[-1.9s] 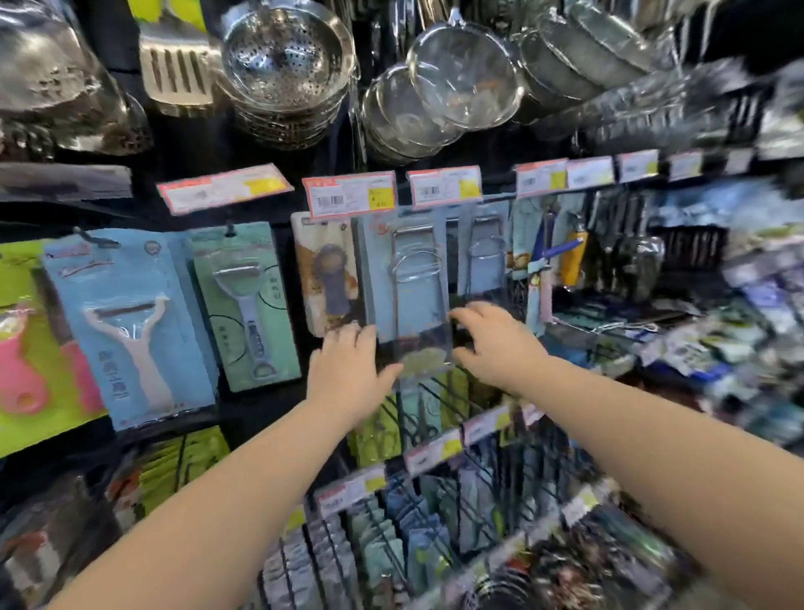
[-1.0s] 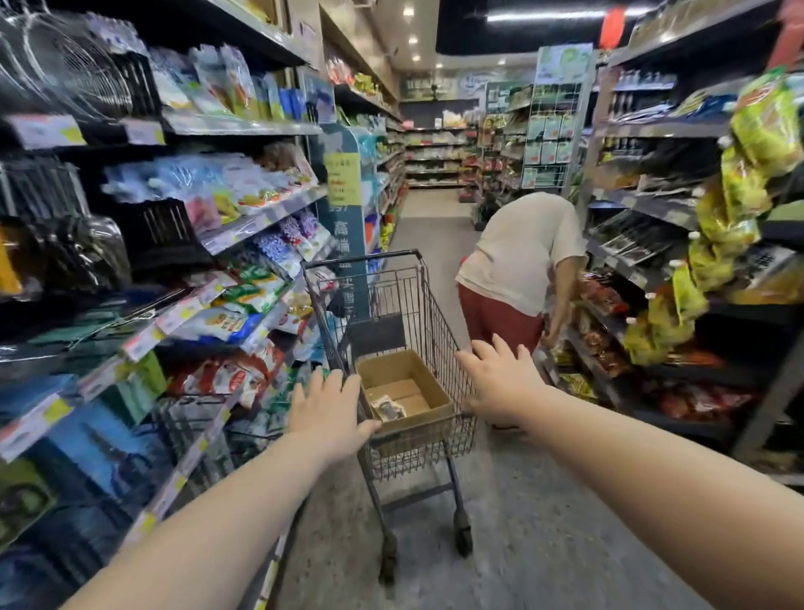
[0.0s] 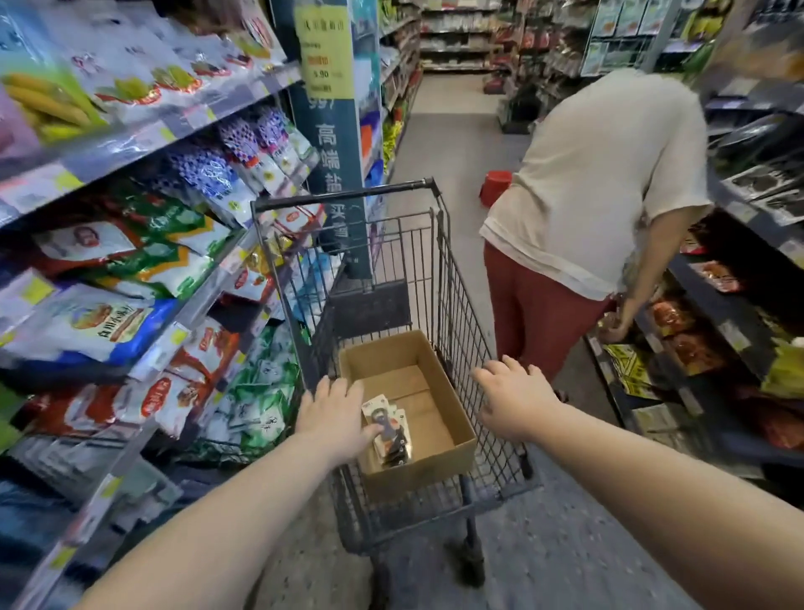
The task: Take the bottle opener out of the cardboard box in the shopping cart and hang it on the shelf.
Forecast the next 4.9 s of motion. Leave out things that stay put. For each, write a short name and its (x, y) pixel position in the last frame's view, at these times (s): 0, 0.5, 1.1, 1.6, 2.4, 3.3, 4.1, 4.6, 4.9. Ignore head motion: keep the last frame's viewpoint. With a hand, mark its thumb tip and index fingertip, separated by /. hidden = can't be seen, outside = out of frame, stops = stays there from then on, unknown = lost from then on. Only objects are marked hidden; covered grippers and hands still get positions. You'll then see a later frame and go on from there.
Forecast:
carded blue bottle opener: (382, 428) (382, 428) (381, 417) (410, 414) (401, 367) outside hidden hidden hidden
carded blue bottle opener: hidden hidden hidden (387, 432) (369, 384) outside hidden hidden hidden
left hand: (385, 419)/(358, 373) (384, 402)/(368, 392) (389, 428)/(379, 426) (393, 431)/(378, 435) (375, 391)/(367, 387) outside unknown
right hand: (474, 405)/(468, 369) (432, 397)/(429, 382) (388, 426)/(398, 419) (413, 420)/(418, 417) (406, 372)/(407, 364) outside unknown

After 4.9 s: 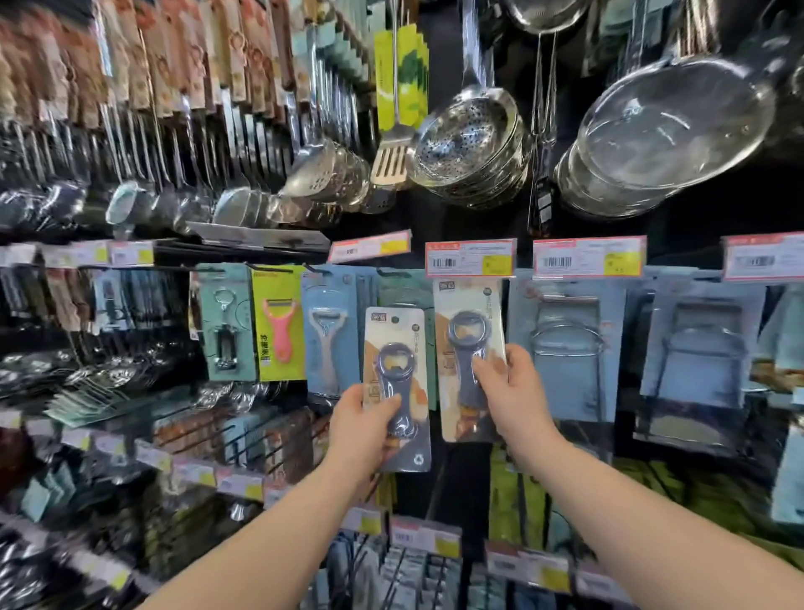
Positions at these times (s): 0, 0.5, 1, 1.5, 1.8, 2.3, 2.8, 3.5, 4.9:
carded blue bottle opener: (470, 360) (471, 349) (474, 344) (476, 335) (472, 334) hidden hidden hidden hidden
carded blue bottle opener: (397, 389) (400, 371) (394, 369) (400, 374) (419, 371) (465, 358) (472, 348) (472, 340) hidden
left hand: (397, 399)/(392, 393) (400, 379)/(394, 375) (393, 378)/(387, 378) (399, 382)/(393, 378) (417, 382)/(413, 378) (465, 365)/(461, 361) (474, 349)/(467, 351) (466, 341)/(459, 331) unknown
right hand: (475, 353)/(479, 350) (475, 340)/(482, 342) (478, 338)/(484, 339) (480, 333)/(487, 346) (477, 353)/(487, 344) (477, 347)/(475, 347) (488, 331)/(483, 339) (485, 327)/(496, 331) unknown

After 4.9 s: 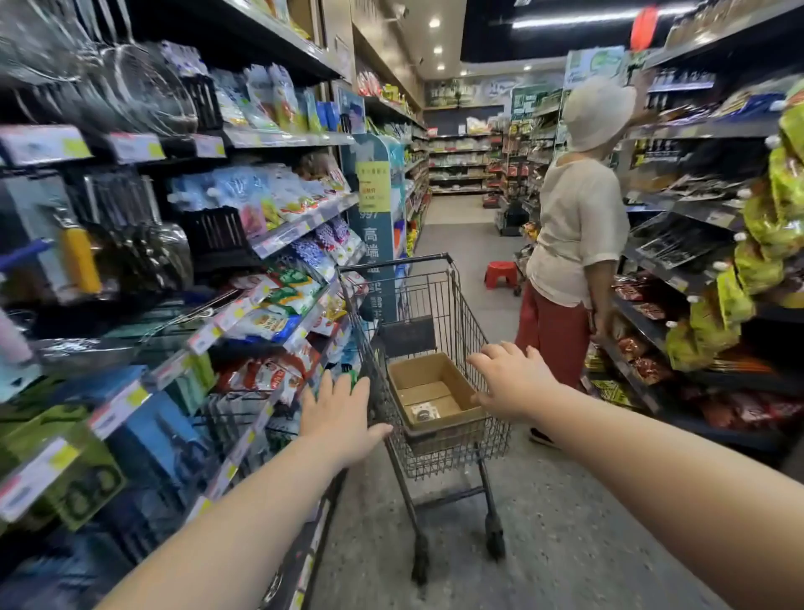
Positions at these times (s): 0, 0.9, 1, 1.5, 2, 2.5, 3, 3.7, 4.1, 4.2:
carded blue bottle opener: (425, 413) (425, 413) (425, 413) (425, 413) (425, 413) (426, 420) (423, 409) (394, 346) (362, 346) (360, 364)
carded blue bottle opener: hidden hidden (438, 419) (438, 419) (438, 419) (438, 419) (439, 405) (417, 335) (377, 329) (367, 341)
left hand: (390, 418)/(364, 369) (444, 357)/(428, 337) (437, 354)/(421, 334) (428, 371)/(417, 362) (432, 407)/(421, 406) (431, 416)/(416, 420) (424, 407)/(417, 404) (395, 343)/(388, 341) (362, 345)/(354, 334) (359, 361)/(349, 351)
right hand: (471, 390)/(467, 354) (490, 345)/(487, 332) (483, 342)/(481, 331) (454, 365)/(453, 361) (449, 402)/(446, 403) (435, 420)/(438, 419) (443, 399)/(442, 402) (419, 327)/(414, 331) (368, 320)/(364, 321) (356, 332)/(349, 334)

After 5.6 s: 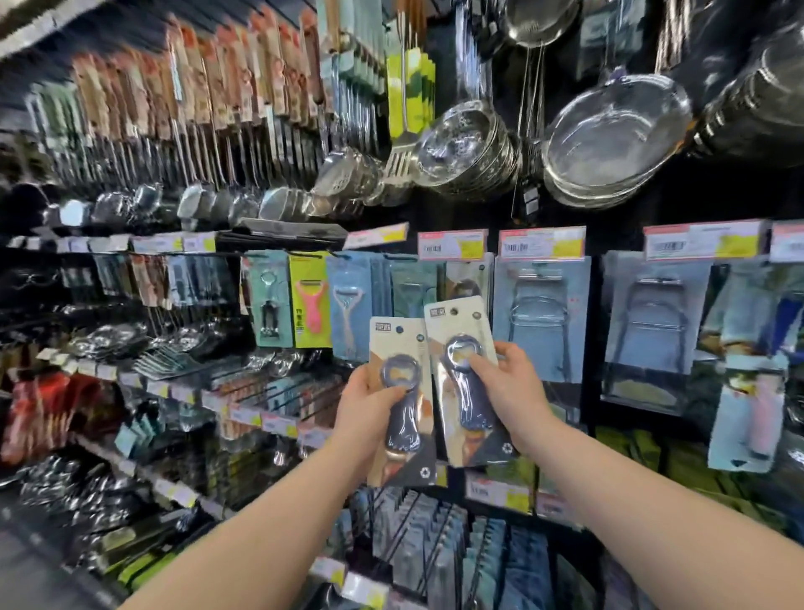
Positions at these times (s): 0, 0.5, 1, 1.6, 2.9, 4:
carded blue bottle opener: (402, 400) (392, 347) (406, 341) (398, 334) (454, 315) (462, 308)
carded blue bottle opener: (469, 381) (444, 326) (457, 320) (464, 310) hidden hidden
left hand: (402, 388)/(396, 367) (393, 337)/(391, 324) (410, 330)/(406, 318) (400, 326)/(396, 314) (446, 301)/(441, 282) (453, 309)/(454, 293)
right hand: (465, 352)/(477, 344) (444, 306)/(455, 303) (459, 295)/(487, 287) (468, 288)/(479, 288) (468, 288)/(464, 298) (474, 296)/(491, 296)

